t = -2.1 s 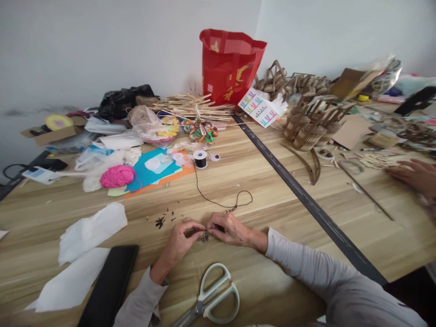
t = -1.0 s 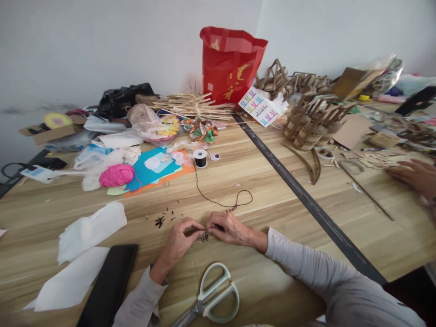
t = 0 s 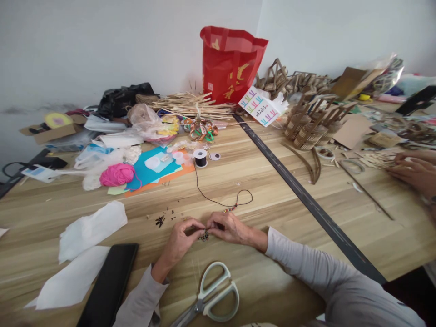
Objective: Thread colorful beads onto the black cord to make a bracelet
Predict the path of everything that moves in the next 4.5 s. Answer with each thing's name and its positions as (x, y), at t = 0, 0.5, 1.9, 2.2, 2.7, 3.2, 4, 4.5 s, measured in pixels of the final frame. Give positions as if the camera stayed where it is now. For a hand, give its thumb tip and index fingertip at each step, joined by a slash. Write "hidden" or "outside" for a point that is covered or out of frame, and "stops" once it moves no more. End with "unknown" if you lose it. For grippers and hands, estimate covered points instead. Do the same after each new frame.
left hand: (205, 231)/(205, 231) (205, 231)/(204, 232) (204, 229)/(204, 233) (204, 229)/(204, 233) (204, 230)/(204, 233) (204, 229)/(204, 233) (200, 239)/(205, 241) (203, 236)/(206, 240)

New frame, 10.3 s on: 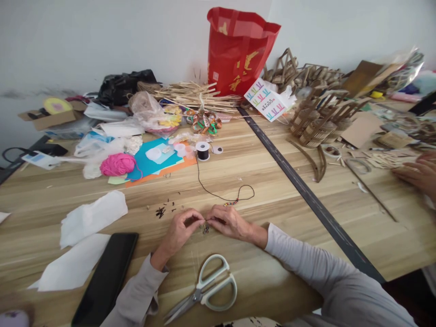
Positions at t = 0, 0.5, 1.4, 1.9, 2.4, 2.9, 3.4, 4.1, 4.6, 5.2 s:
left hand: (204, 220)/(203, 224) (205, 221)/(204, 224) (205, 221)/(204, 224) (204, 231)/(203, 234) (205, 232)/(205, 235) (201, 220)/(202, 220) (204, 216)/(205, 214) stops
right hand: (208, 223)/(208, 223) (208, 225)/(207, 224) (209, 223)/(208, 224) (210, 220)/(209, 223) (212, 212)/(214, 213) (211, 215)/(212, 217) stops

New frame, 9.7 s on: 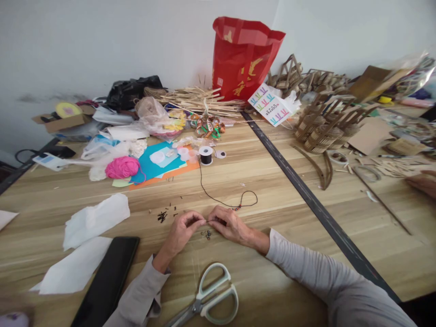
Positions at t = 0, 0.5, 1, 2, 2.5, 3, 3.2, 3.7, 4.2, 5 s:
left hand: (205, 221)/(203, 224) (203, 223)/(203, 226) (201, 233)/(204, 237) (203, 224)/(205, 221) stops

